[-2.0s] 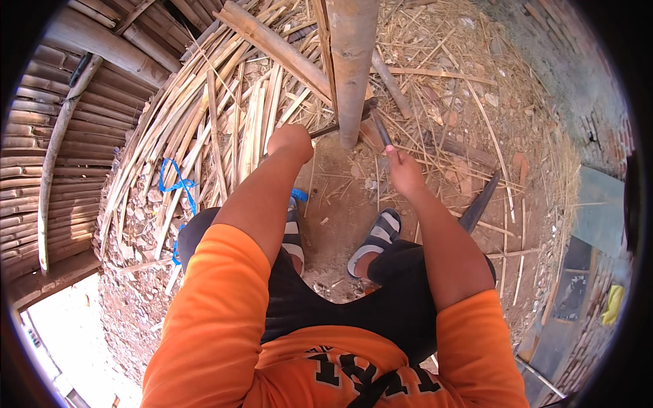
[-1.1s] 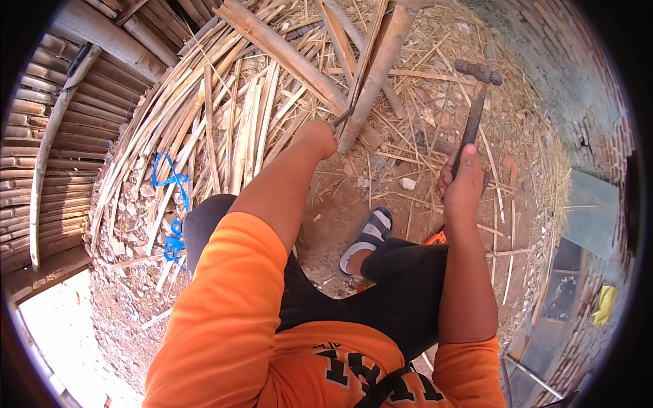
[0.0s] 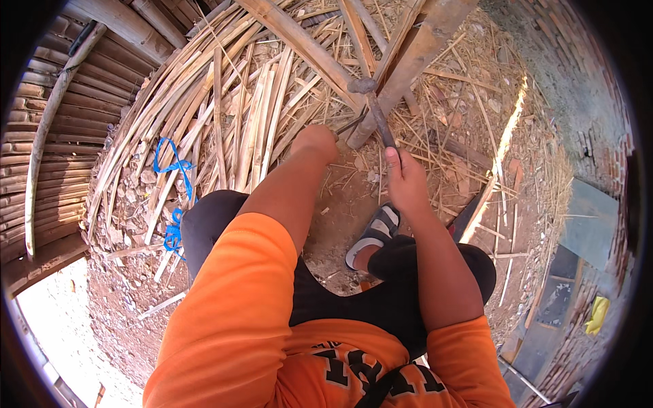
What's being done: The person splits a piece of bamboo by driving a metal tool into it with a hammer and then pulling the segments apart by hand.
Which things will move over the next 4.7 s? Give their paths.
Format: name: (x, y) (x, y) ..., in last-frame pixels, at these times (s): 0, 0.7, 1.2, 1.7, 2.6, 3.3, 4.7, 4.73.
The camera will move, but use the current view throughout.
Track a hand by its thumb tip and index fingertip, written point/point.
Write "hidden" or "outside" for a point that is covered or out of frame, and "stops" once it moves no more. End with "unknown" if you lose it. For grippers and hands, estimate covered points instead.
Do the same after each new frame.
metal hammer with dark handle: (380, 120) (383, 124) (387, 114) (387, 115) (385, 134) (405, 126) (447, 110) (459, 109)
machete with wooden handle: (345, 128) (345, 129) (343, 128) (346, 130) (349, 133) (348, 139) (350, 146) (352, 144)
long grey-brown bamboo piece: (410, 67) (413, 63) (398, 60) (385, 60) (404, 69) (412, 72) (411, 88) (414, 87)
split orange-tan bamboo segment: (398, 46) (398, 41) (354, 56) (320, 64) stops
left hand: (331, 149)/(327, 144) (327, 148)/(326, 144) (323, 149)/(329, 142) (329, 150)/(327, 146) (330, 154)/(330, 150) (327, 159)/(328, 156) (331, 165)/(321, 157) (332, 164)/(321, 156)
right hand: (386, 152)/(390, 170) (389, 153)/(393, 167) (391, 146)/(392, 161) (396, 145)/(397, 162) (383, 163)/(388, 176) (399, 159)/(396, 175) (448, 136)/(432, 157) (458, 136)/(441, 156)

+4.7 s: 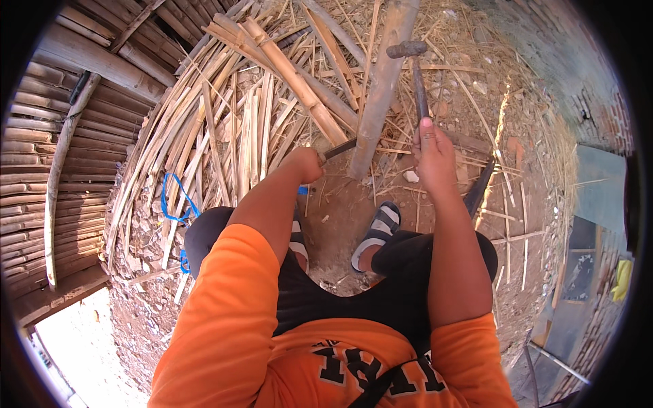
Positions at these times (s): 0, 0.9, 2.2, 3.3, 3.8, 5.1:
metal hammer with dark handle: (420, 94) (487, 106) (488, 111) (448, 97) (461, 105) (545, 144)
machete with wooden handle: (337, 150) (278, 71) (209, 82) (394, 118) (407, 119) (507, 112)
long grey-brown bamboo piece: (384, 84) (338, 107) (338, 107) (330, 155) (330, 154) (265, 111)
left hand: (321, 172)/(310, 166) (241, 110)/(230, 101) (207, 117)/(229, 119) (289, 149)/(276, 161) (267, 159)/(264, 174) (185, 24)/outside
right hand: (424, 120)/(413, 144) (485, 134)/(466, 154) (451, 124)/(452, 139) (405, 142)/(425, 141) (416, 146)/(437, 147) (507, 142)/(515, 159)

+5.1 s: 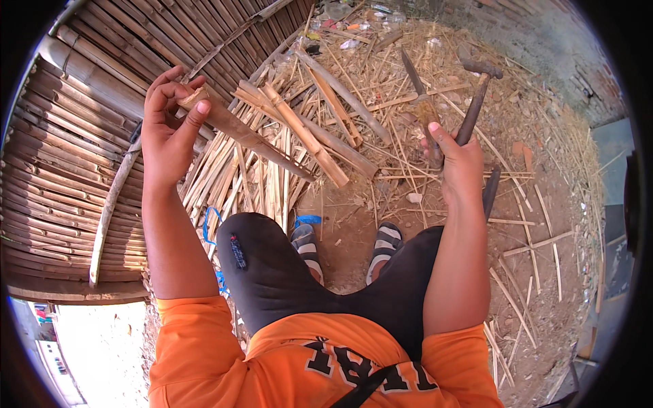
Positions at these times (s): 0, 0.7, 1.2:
metal hammer with dark handle: (472, 110) (457, 100) (446, 96)
machete with wooden handle: (422, 100) (402, 102) (386, 104)
long grey-brown bamboo piece: (248, 138) (295, 147) (309, 154)
left hand: (205, 102)/(190, 91) (276, 121)/(264, 106) (303, 106)/(273, 98)
right hand: (431, 123)/(450, 136) (412, 127)/(432, 139) (406, 134)/(431, 141)

